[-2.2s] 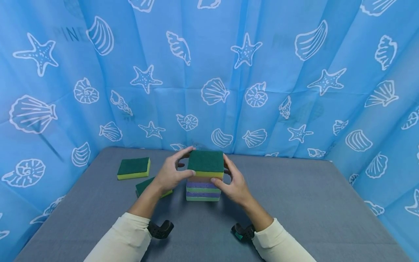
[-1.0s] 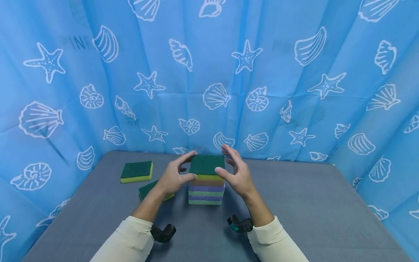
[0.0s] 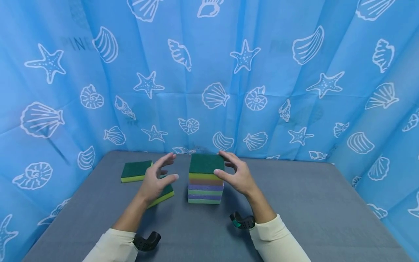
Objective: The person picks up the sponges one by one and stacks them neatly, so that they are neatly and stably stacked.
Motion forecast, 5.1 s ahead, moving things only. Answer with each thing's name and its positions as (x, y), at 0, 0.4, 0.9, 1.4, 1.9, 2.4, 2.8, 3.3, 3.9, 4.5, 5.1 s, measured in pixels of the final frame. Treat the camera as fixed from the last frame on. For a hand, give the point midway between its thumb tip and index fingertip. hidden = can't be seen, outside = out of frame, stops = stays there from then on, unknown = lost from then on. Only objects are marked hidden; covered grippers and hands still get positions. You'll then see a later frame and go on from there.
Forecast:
green and yellow sponge: (157, 193) (157, 193) (157, 193) (157, 193) (157, 193) (156, 192) (156, 190) (158, 184) (157, 177) (163, 165) (173, 160)
left hand: (180, 163) (157, 168) (145, 177) (145, 182) (149, 187) (151, 195) (150, 191) (149, 184) (148, 179) (151, 166) (162, 159)

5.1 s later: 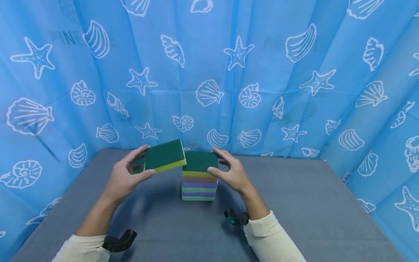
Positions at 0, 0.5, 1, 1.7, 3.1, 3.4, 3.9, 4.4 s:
green and yellow sponge: (165, 156) (175, 155) (186, 154) (195, 154) (201, 156) stops
left hand: (155, 157) (165, 154) (177, 152) (188, 151) (194, 151) stops
right hand: (215, 159) (216, 159) (216, 159) (216, 159) (216, 158) (216, 159) (218, 156) (222, 148)

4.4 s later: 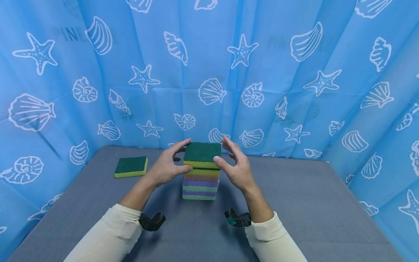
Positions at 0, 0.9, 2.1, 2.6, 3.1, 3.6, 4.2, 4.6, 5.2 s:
green and yellow sponge: (132, 167) (132, 167) (132, 167) (132, 167) (132, 166) (134, 167) (136, 168) (133, 162) (134, 152)

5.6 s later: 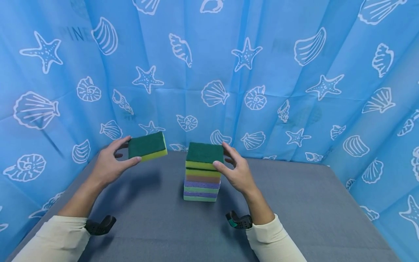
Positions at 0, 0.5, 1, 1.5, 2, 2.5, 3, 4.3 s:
green and yellow sponge: (147, 147) (155, 143) (169, 140) (183, 140) (194, 143) (202, 146) (204, 147) (206, 148)
left hand: (139, 146) (148, 142) (161, 137) (175, 137) (186, 138) (195, 141) (197, 142) (199, 143)

